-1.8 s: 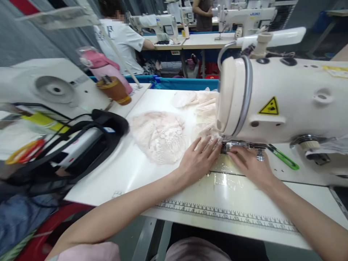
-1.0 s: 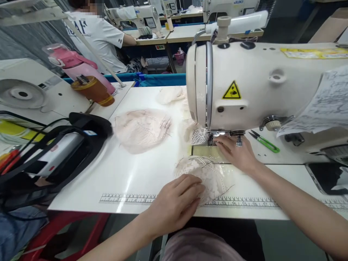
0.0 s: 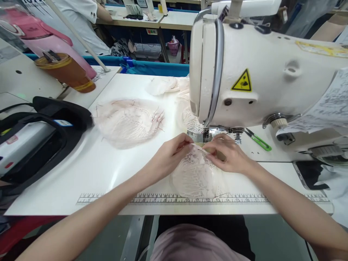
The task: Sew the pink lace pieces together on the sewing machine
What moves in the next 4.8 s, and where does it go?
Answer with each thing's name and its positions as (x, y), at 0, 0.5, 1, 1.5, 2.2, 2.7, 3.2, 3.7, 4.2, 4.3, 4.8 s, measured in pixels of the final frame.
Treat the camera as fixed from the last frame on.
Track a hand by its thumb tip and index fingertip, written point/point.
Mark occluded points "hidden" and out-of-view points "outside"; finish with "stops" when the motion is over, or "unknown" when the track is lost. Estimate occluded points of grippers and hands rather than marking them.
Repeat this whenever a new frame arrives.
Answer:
pink lace piece: (198, 173) (195, 166) (195, 158) (194, 149) (197, 145) (196, 141) (197, 138) stops
left hand: (192, 144)/(192, 149) (197, 138)/(198, 138) (198, 150)/(206, 139) (196, 146)/(204, 138) (197, 146)/(206, 138) (180, 158)/(186, 155) (197, 147)/(194, 153) (193, 151)/(206, 142) (196, 151)/(207, 140) (198, 151)/(207, 139) (201, 150)/(208, 140)
right hand: (209, 155)/(202, 150) (210, 151)/(206, 151) (210, 147)/(207, 145) (208, 147)/(205, 143) (209, 146)/(207, 143) (216, 149)/(205, 145) (211, 149)/(202, 150) (210, 148)/(201, 152) (210, 148)/(203, 151) (210, 148)/(204, 151) (213, 145)/(208, 148)

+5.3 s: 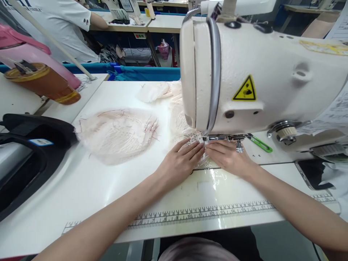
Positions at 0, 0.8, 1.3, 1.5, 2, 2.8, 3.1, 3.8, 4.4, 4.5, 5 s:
pink lace piece: (196, 144) (191, 140) (191, 138) (191, 138) (190, 137) (189, 136) (190, 136) (190, 141) (193, 143) stops
left hand: (195, 159)/(207, 150) (195, 160)/(201, 146) (198, 159)/(202, 146) (199, 160)/(202, 147) (198, 159)/(203, 145) (195, 155)/(200, 153) (192, 154)/(198, 150) (197, 164)/(197, 165) (191, 163)/(202, 146) stops
right hand: (215, 151)/(205, 153) (212, 153)/(203, 155) (212, 153)/(204, 154) (211, 152)/(204, 153) (215, 149)/(206, 148) (211, 151)/(204, 150) (208, 153)/(203, 157) (207, 168)/(205, 173) (203, 165)/(200, 169) (203, 165)/(200, 169) (207, 162)/(201, 167)

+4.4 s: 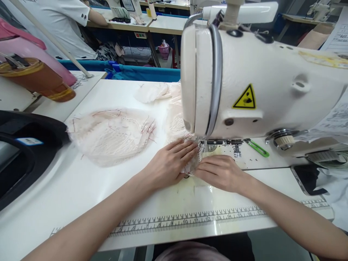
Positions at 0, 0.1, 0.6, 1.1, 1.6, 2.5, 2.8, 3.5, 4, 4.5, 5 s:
pink lace piece: (190, 146) (191, 146) (191, 146) (192, 145) (191, 144) (184, 138) (183, 135) (180, 132) (180, 131) (179, 129) (179, 128)
left hand: (188, 166)/(200, 150) (187, 165)/(200, 150) (189, 165)/(199, 148) (196, 167)/(200, 147) (199, 167)/(202, 147) (194, 157)/(198, 152) (192, 155)/(198, 150) (195, 158)/(200, 148) stops
right hand: (200, 169)/(197, 173) (200, 168)/(197, 173) (204, 166)/(198, 171) (211, 162)/(203, 167) (213, 155)/(210, 157) (207, 158)/(199, 161) (205, 157)/(198, 158) (206, 152)/(201, 152) (209, 150)/(203, 146) (205, 157)/(203, 149) (205, 156)/(202, 149)

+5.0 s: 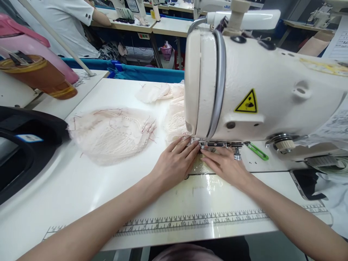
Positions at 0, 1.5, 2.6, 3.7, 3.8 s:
pink lace piece: (113, 135) (124, 135) (149, 226) (194, 180) (194, 178)
left hand: (195, 158)/(199, 148) (134, 137)/(132, 141) (158, 155)/(157, 146) (206, 177)/(205, 152) (206, 175)/(205, 150)
right hand: (205, 158)/(202, 151) (215, 154)/(210, 152) (214, 150)/(212, 150) (217, 155)/(204, 146) (217, 154)/(204, 145)

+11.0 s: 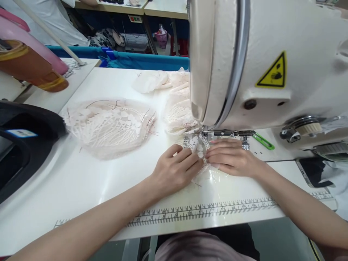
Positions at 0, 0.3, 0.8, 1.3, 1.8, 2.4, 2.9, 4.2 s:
pink lace piece: (197, 152) (198, 151) (199, 149) (200, 150) (193, 146) (194, 144) (195, 144) (191, 138)
left hand: (198, 160)/(202, 164) (201, 166)/(206, 160) (201, 165)/(207, 157) (199, 160)/(210, 154) (193, 160)/(198, 160) (194, 156)/(199, 153) (198, 158)/(206, 143) (198, 154)/(202, 149)
right hand: (214, 164)/(208, 162) (212, 162)/(207, 161) (213, 159)/(209, 158) (217, 150)/(213, 150) (207, 158)/(201, 160) (209, 153)/(202, 157) (213, 149)/(206, 150) (212, 149)/(203, 151)

